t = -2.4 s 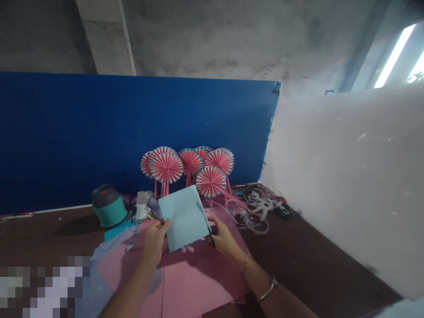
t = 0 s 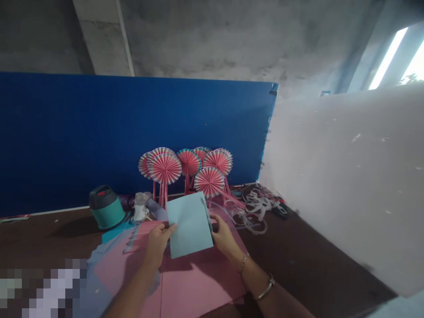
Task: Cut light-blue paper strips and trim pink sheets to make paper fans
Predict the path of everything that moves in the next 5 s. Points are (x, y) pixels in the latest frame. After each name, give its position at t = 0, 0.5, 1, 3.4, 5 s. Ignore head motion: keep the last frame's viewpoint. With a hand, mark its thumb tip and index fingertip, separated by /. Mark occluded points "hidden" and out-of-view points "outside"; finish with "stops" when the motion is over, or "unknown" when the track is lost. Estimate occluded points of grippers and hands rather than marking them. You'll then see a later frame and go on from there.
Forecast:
light-blue paper sheet: (189, 225) (189, 226) (191, 226) (170, 213) (171, 213)
black-handled scissors: (209, 218) (209, 218) (210, 218) (200, 231) (201, 230)
left hand: (179, 225)/(177, 225) (179, 226)/(177, 225) (180, 226)/(179, 226) (159, 217)/(160, 217) (160, 218)/(161, 219)
right hand: (203, 230)/(204, 219) (204, 230)/(205, 219) (204, 230)/(206, 218) (194, 245)/(197, 227) (194, 242)/(198, 227)

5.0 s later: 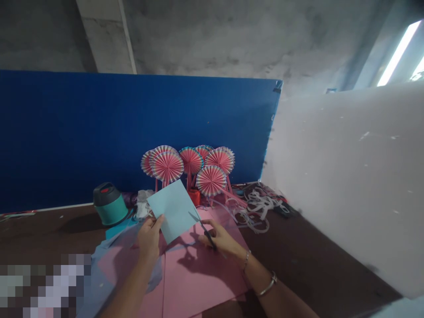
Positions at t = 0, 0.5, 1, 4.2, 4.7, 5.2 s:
light-blue paper sheet: (174, 210) (173, 211) (173, 211) hidden (190, 222) (191, 223)
black-handled scissors: (203, 228) (203, 228) (204, 227) (208, 224) (210, 222) (210, 221)
right hand: (196, 239)/(200, 225) (197, 238)/(201, 224) (198, 238)/(201, 223) (206, 236)/(204, 218) stops

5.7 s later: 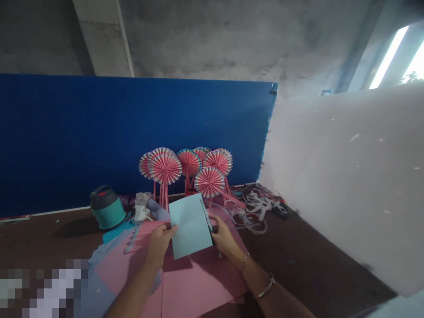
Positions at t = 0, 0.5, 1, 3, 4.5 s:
light-blue paper sheet: (190, 226) (192, 227) (193, 229) (172, 215) (172, 215)
black-handled scissors: (209, 222) (210, 220) (211, 220) (202, 232) (202, 231)
left hand: (179, 226)/(178, 226) (182, 228)/(180, 228) (184, 229)/(182, 228) (164, 218)/(164, 219) (164, 219)/(164, 219)
right hand: (205, 234)/(205, 219) (205, 231)/(206, 217) (206, 231)/(207, 217) (197, 245)/(200, 224) (196, 241)/(200, 223)

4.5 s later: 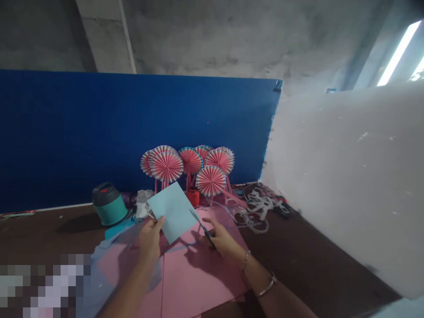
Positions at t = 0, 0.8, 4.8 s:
light-blue paper sheet: (173, 213) hidden (188, 223)
right hand: (197, 239)/(202, 221) (197, 239)/(201, 223) (202, 233)/(208, 212)

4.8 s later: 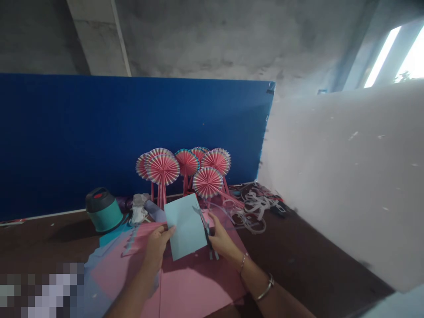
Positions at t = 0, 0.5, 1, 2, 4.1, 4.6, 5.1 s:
light-blue paper sheet: (185, 226) (187, 227) (188, 228) (189, 228) (166, 215) (169, 216) (170, 216)
black-handled scissors: (205, 225) (206, 225) (206, 224) (207, 224) (202, 232) stops
left hand: (178, 228)/(177, 227) (180, 228)/(179, 228) (180, 229)/(179, 229) (180, 229)/(179, 229) (161, 219)/(161, 221) stops
right hand: (200, 236)/(205, 214) (201, 236)/(205, 214) (200, 235)/(204, 214) (203, 234)/(204, 214) (195, 242)/(199, 223) (195, 246)/(197, 225) (196, 247)/(197, 225)

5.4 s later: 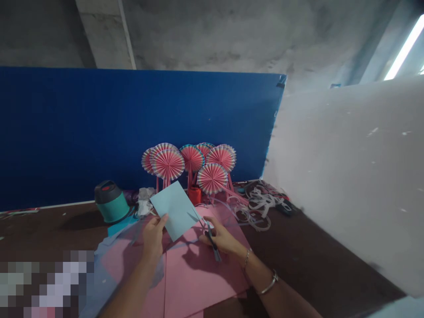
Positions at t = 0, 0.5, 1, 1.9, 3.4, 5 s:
light-blue paper sheet: (175, 210) (175, 210) (175, 210) (175, 211) (183, 214) (188, 220)
left hand: (169, 215)/(168, 217) (169, 214)/(168, 216) (169, 214)/(168, 216) (168, 215)/(168, 217) (177, 217)/(176, 219) (183, 220)/(182, 221)

